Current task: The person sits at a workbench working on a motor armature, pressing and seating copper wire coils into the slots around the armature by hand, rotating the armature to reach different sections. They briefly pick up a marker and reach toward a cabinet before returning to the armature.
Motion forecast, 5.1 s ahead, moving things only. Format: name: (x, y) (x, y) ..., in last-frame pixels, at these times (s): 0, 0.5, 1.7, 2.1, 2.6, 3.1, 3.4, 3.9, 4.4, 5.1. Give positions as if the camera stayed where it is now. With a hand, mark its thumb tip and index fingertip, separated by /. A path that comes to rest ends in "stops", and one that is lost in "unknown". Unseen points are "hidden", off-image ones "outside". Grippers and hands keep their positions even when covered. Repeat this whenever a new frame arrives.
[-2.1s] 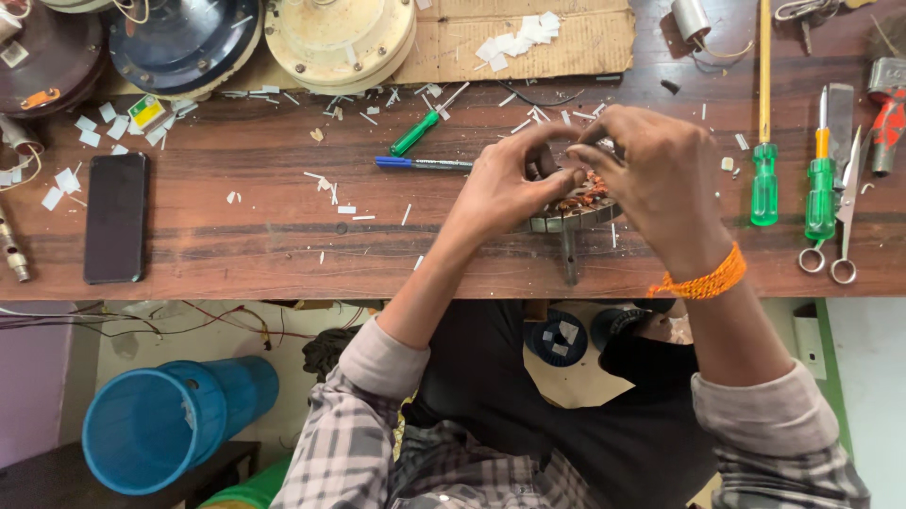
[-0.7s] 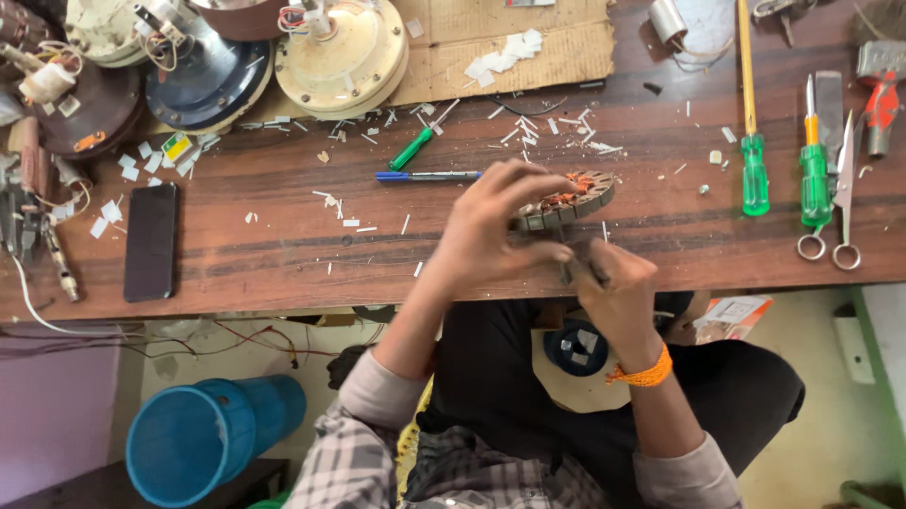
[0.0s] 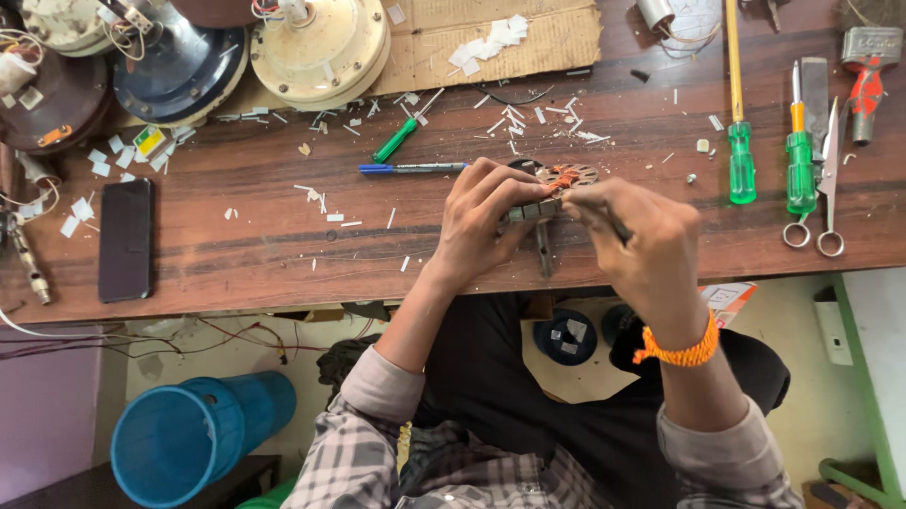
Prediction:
round motor armature with copper coils and shaft: (541, 192) (547, 199) (555, 201) (557, 199) (552, 197) (556, 195) (561, 196) (563, 203) (561, 197) (560, 187)
thin dark winding tool: (612, 222) (627, 192) (641, 194) (651, 219) (663, 247) (636, 207) (644, 207) (636, 230) (602, 147) (580, 127)
left hand: (541, 215)/(542, 188) (551, 223)/(551, 194) (560, 226)/(560, 196) (561, 226)/(564, 191) (554, 221)/(558, 187) (555, 226)/(560, 189) (560, 229)/(567, 194) (548, 234)/(562, 201) (550, 230)/(561, 194) (558, 169)/(546, 132)
right hand: (574, 201)/(577, 192) (593, 179)/(586, 167) (595, 188)/(592, 178) (618, 277)/(610, 269) (627, 242)/(627, 231) (589, 202)/(595, 192) (597, 204)/(604, 194) (586, 225)/(593, 215) (571, 163)/(568, 151) (548, 136)/(579, 120)

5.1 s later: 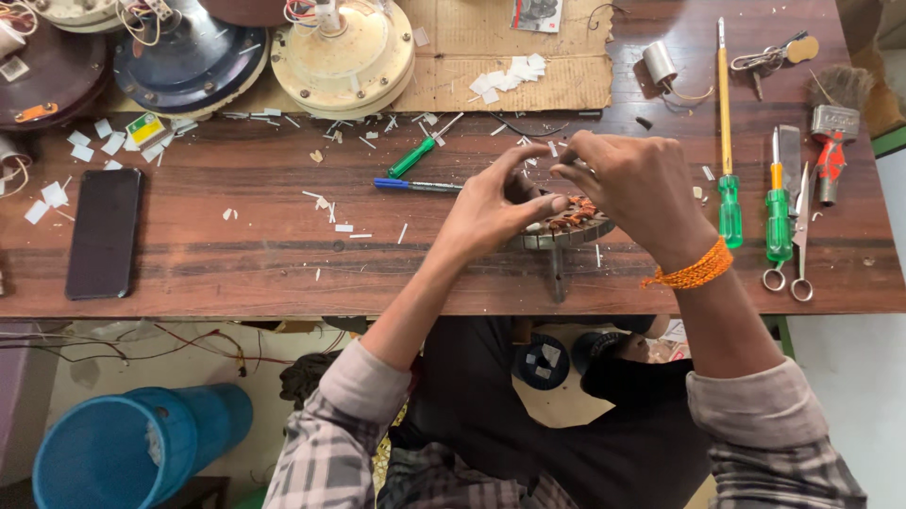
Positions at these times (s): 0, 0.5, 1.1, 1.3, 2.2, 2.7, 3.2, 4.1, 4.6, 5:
thin dark winding tool: (583, 167) (583, 244) (573, 289) (611, 280) (610, 219) (603, 189) (589, 258) (642, 300) (631, 210) (602, 183)
left hand: (558, 203)/(547, 167) (535, 220)/(546, 208) (547, 263)/(560, 208) (551, 248)/(559, 212) (542, 254)/(550, 215) (567, 210)/(557, 178) (544, 222)/(559, 207) (547, 247)/(548, 214) (554, 248)/(552, 216) (573, 207)/(549, 188)
right hand: (553, 172)/(583, 160) (548, 242)/(566, 232) (563, 278)/(565, 273) (586, 266)/(592, 264) (576, 208)/(581, 198) (556, 188)/(578, 179) (544, 252)/(559, 241) (609, 286)/(613, 275) (593, 198)/(601, 195) (563, 186)/(579, 176)

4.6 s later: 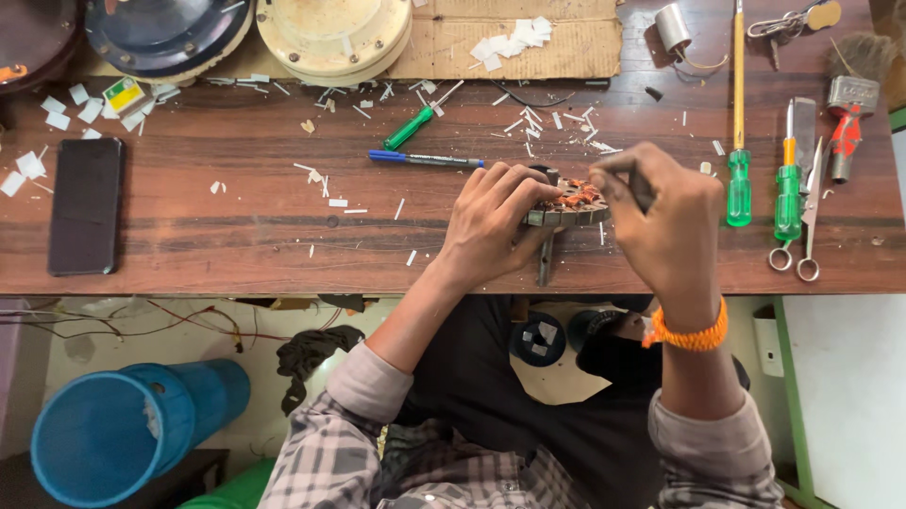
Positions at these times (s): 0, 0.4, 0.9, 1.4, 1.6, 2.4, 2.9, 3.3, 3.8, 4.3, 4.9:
thin dark winding tool: (637, 185) (607, 157) (582, 240) (582, 260) (587, 259) (624, 193) (643, 210) (629, 162) (604, 156) (578, 246) (611, 264)
left hand: (555, 225)/(554, 191) (576, 182)/(551, 162) (543, 197)/(556, 181) (546, 186)/(556, 171) (555, 242)/(572, 183) (550, 227)/(562, 192) (565, 229)/(564, 194) (561, 226)/(558, 191) (574, 176)/(568, 162) (545, 196)/(557, 181) (549, 227)/(562, 188)
right hand: (598, 173)/(606, 169) (566, 159)/(583, 149) (539, 236)/(554, 227) (557, 248)/(563, 246) (564, 246)/(573, 250) (583, 182)/(582, 175) (593, 199)/(601, 195) (587, 155)/(594, 149) (565, 148)/(589, 140) (539, 234)/(553, 226) (577, 247)/(587, 244)

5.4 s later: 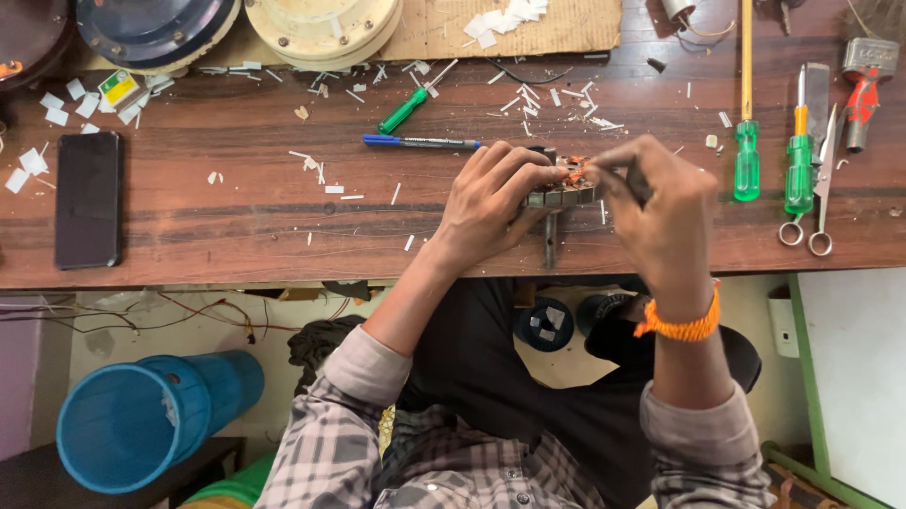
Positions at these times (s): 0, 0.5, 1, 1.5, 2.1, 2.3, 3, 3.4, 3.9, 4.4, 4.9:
round motor armature with copper coils and shaft: (552, 184) (554, 182) (552, 181) (548, 182) (549, 185) (551, 186) (558, 188) (554, 187) (545, 186) (520, 196) (475, 181)
thin dark winding tool: (636, 180) (602, 142) (571, 234) (561, 257) (611, 215) (628, 209) (611, 133) (595, 152) (569, 228) hidden hidden
left hand: (553, 208)/(560, 169) (571, 162)/(562, 138) (533, 177)/(544, 160) (544, 229)/(549, 169) (539, 212)/(550, 171) (545, 213)/(549, 167) (560, 213)/(557, 170) (562, 168)/(562, 156) (527, 188)/(544, 170) (470, 196)/(478, 181) (464, 220)/(486, 175)
right hand: (590, 166)/(604, 163) (562, 135)/(579, 125) (531, 224)/(544, 213) (550, 241)/(555, 241) (578, 196)/(583, 183) (588, 193)/(585, 174) (568, 139)/(579, 130) (554, 153)/(572, 142) (527, 222)/(544, 216) (493, 258)/(496, 238) (463, 238)/(477, 224)

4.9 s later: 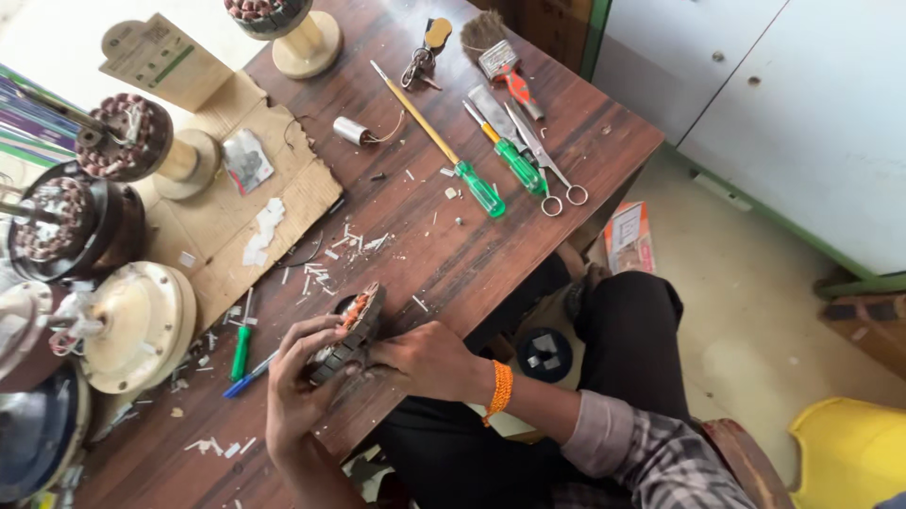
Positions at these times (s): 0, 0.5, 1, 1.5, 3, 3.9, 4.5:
round motor armature with copper coils and shaft: (344, 335) (353, 328) (353, 317) (344, 310) (376, 306) (382, 293) (382, 292)
thin dark winding tool: hidden hidden (403, 353) (399, 326) (422, 294) (403, 238) (393, 340)
left hand: (360, 368)/(341, 330) (375, 357)/(355, 308) (369, 343)/(355, 303) (363, 329)/(348, 294) (389, 323)/(359, 303) (377, 278)/(370, 254) (371, 293)/(372, 274)
right hand: (375, 379)/(377, 359) (378, 372)/(368, 355) (388, 341)/(387, 308) (384, 326)/(372, 317) (391, 309)/(388, 303) (377, 263)/(383, 254) (366, 347)/(359, 336)

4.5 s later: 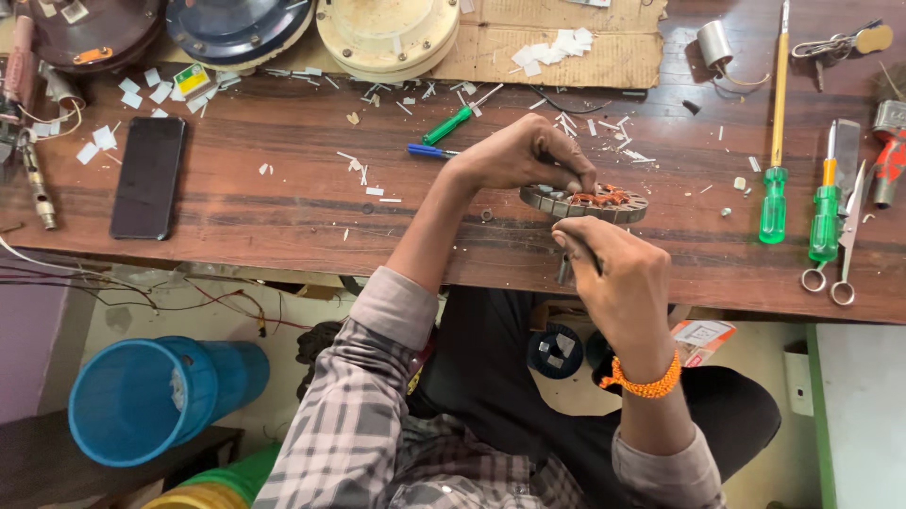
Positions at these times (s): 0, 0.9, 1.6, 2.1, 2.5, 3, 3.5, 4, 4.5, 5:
thin dark winding tool: (587, 252) (663, 273) (656, 165) (630, 223) (586, 266) (672, 272) (660, 180) (673, 181) (609, 259) (588, 276)
left hand: (575, 194)/(593, 181) (585, 231)/(597, 188) (601, 182)/(578, 100) (573, 189)/(592, 178) (582, 201)/(595, 185) (583, 224)/(592, 190) (594, 238)/(593, 197) (602, 189)/(612, 185) (582, 192)/(597, 186) (575, 171)/(591, 192)
right hand: (558, 234)/(563, 221) (627, 263)/(625, 252) (617, 164)/(620, 157) (586, 215)/(596, 201) (571, 255)/(572, 248) (635, 259)/(645, 247) (619, 170)/(620, 161) (627, 167)/(644, 167) (574, 238)/(584, 233) (566, 260)/(566, 257)

